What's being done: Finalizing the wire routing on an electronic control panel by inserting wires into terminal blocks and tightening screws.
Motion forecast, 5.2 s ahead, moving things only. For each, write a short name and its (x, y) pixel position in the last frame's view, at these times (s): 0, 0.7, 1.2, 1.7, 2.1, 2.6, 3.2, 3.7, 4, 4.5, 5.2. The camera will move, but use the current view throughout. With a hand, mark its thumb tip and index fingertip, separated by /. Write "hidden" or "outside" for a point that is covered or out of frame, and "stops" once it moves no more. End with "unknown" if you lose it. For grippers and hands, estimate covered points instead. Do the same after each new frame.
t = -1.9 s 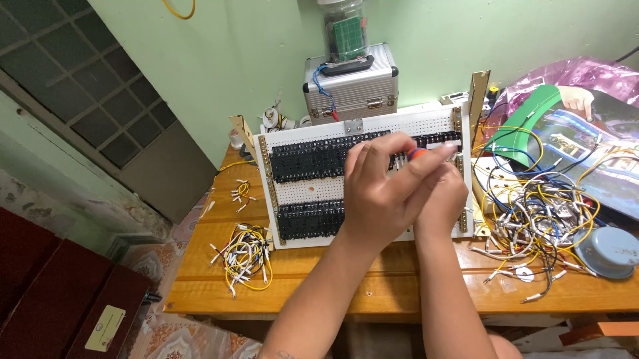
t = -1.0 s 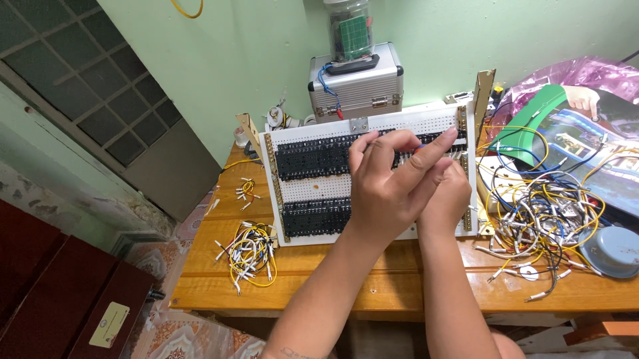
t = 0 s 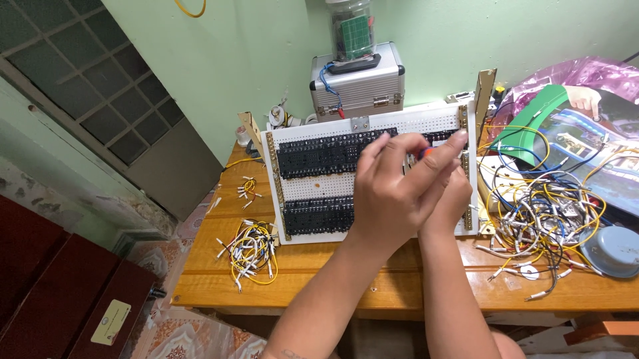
orange and blue screwdriver: (426, 153) (437, 155) (445, 156) (442, 157) (441, 156) (439, 169) (445, 197) (430, 205) (428, 212) (406, 233) (439, 239)
short blue wire: hidden hidden hidden hidden hidden (449, 199) (452, 217) (453, 206) (435, 192) (429, 189) (435, 186)
left hand: (448, 162)/(457, 138) (445, 173)/(446, 131) (438, 167)/(452, 126) (437, 165)/(450, 125) (441, 163)/(452, 126) (440, 174)/(454, 143) (467, 205)/(462, 175) (443, 212)/(428, 193) (436, 222)/(424, 206) (410, 251)/(392, 239) (450, 256)/(442, 242)
right hand: (431, 163)/(425, 170) (435, 164)/(431, 186) (435, 172)/(443, 190) (434, 175)/(437, 190) (432, 178)/(426, 179) (462, 214)/(467, 214) (461, 233)/(458, 222) (445, 227)/(443, 220) (456, 227)/(448, 228) (445, 218)/(441, 209) (455, 205)/(451, 198)

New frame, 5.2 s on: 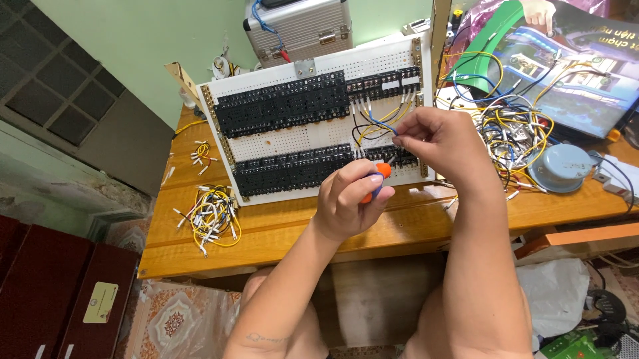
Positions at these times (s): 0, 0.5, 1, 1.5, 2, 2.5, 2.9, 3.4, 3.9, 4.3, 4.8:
orange and blue screwdriver: (377, 177) (392, 176) (413, 184) (409, 180) (404, 183) (406, 182) (403, 176) (372, 158) (367, 163) (375, 178) (395, 176)
left hand: (390, 192)/(379, 180) (401, 203)/(407, 188) (425, 221)/(457, 198) (415, 192)/(442, 173) (406, 185)/(435, 198) (410, 186)/(437, 184) (404, 188)/(436, 168) (389, 177)/(378, 170) (382, 176)/(372, 168) (392, 168)/(386, 165) (409, 185)/(422, 177)

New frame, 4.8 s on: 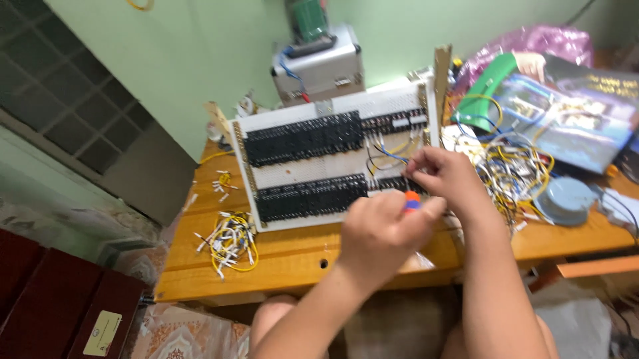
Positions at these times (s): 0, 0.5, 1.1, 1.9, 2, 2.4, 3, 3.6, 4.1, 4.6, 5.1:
orange and blue screwdriver: (411, 202) (420, 226) (413, 215) (409, 217) (407, 217) (414, 223) (409, 219) (414, 223) (412, 225) (410, 223) (407, 222)
left hand: (424, 211)/(436, 204) (432, 242)/(463, 232) (432, 255)/(451, 232) (425, 238)/(451, 255) (422, 233)/(444, 235) (433, 242)/(452, 251) (428, 232)/(445, 237) (434, 243)/(448, 252) (429, 249)/(443, 254) (430, 246)/(439, 244) (430, 257)/(449, 255)

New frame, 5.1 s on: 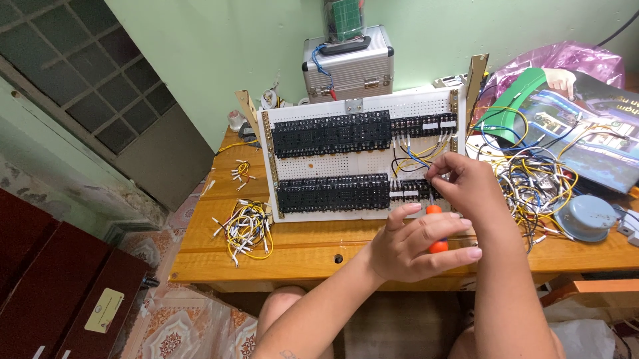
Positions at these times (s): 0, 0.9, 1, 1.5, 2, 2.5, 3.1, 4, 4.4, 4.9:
orange and blue screwdriver: (436, 223) (441, 221) (446, 227) (443, 220) (441, 226) (436, 222) (440, 224) (460, 328) (467, 336) outside
short blue wire: (416, 159) (417, 158) (418, 157) (417, 159) (410, 162) (403, 163) (404, 164) (409, 160) (407, 167) (407, 167)
left hand: (458, 261)/(479, 259) (458, 248)/(481, 245) (456, 258)/(485, 250) (463, 257)/(488, 246) (467, 254)/(487, 259) (456, 254)/(478, 256) (455, 268)/(497, 283) outside outside outside
right hand: (436, 182)/(432, 178) (434, 175)/(435, 171) (434, 175)/(435, 170) (428, 174)/(432, 171) (418, 176)/(422, 179) (408, 175)/(425, 177) (412, 175)/(427, 174) (413, 172)/(403, 168) (431, 178)/(431, 166) (533, 193)/(529, 178)

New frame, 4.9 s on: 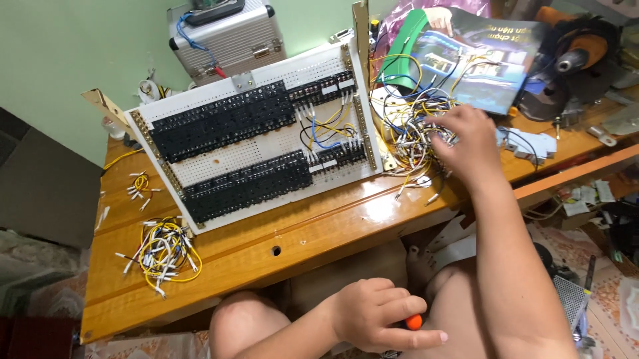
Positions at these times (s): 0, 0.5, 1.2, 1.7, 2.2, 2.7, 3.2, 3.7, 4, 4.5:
orange and blue screwdriver: (412, 319) (418, 322) (398, 274) (315, 249) (294, 238) (319, 246) (322, 244) (280, 200) (304, 92) (335, 85)
black wire with white ends: hidden hidden hidden (325, 205) (326, 189) (348, 174) (342, 173) (349, 135) (337, 111) (340, 111)
left hand: (414, 320)/(445, 338) (420, 328)/(445, 338) (405, 292)/(427, 284) (312, 209)/(323, 190) (286, 195)/(301, 191) (327, 202)/(332, 206) (332, 203)/(335, 198) (284, 201)/(261, 159) (323, 94)/(302, 59) (347, 85)/(347, 55)
right hand: (431, 135)/(426, 121) (403, 164)/(416, 158) (419, 117)/(422, 121) (333, 202)/(332, 202) (368, 185)/(370, 184) (386, 147)/(384, 146) (360, 129)/(362, 123) (341, 109)/(341, 98) (335, 107)/(336, 101) (336, 110)/(336, 108)

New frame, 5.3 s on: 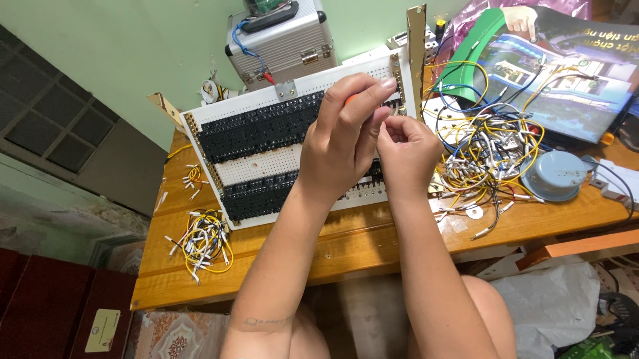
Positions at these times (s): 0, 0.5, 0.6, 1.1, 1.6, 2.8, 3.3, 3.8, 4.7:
orange and blue screwdriver: (354, 103) (378, 107) (376, 104) (380, 109) (384, 113) (335, 150) (287, 179) (302, 194) (341, 224)
black wire with white ends: (385, 125) hidden hidden hidden hidden hidden (371, 139) (370, 145) (363, 133)
left hand: (386, 111)/(390, 83) (393, 121)/(421, 101) (393, 118)/(418, 91) (383, 111)/(396, 78) (402, 130)/(418, 100) (346, 150)/(365, 147) (307, 182)/(317, 180) (321, 201)/(322, 198) (355, 234)/(372, 228)
right hand: (383, 122)/(380, 123) (393, 124)/(402, 147) (394, 126)/(401, 148) (385, 123)/(381, 122) (381, 108)/(395, 99) (394, 150)/(408, 172) (364, 183)/(363, 151) (362, 190)/(366, 171) (352, 160)/(352, 146)

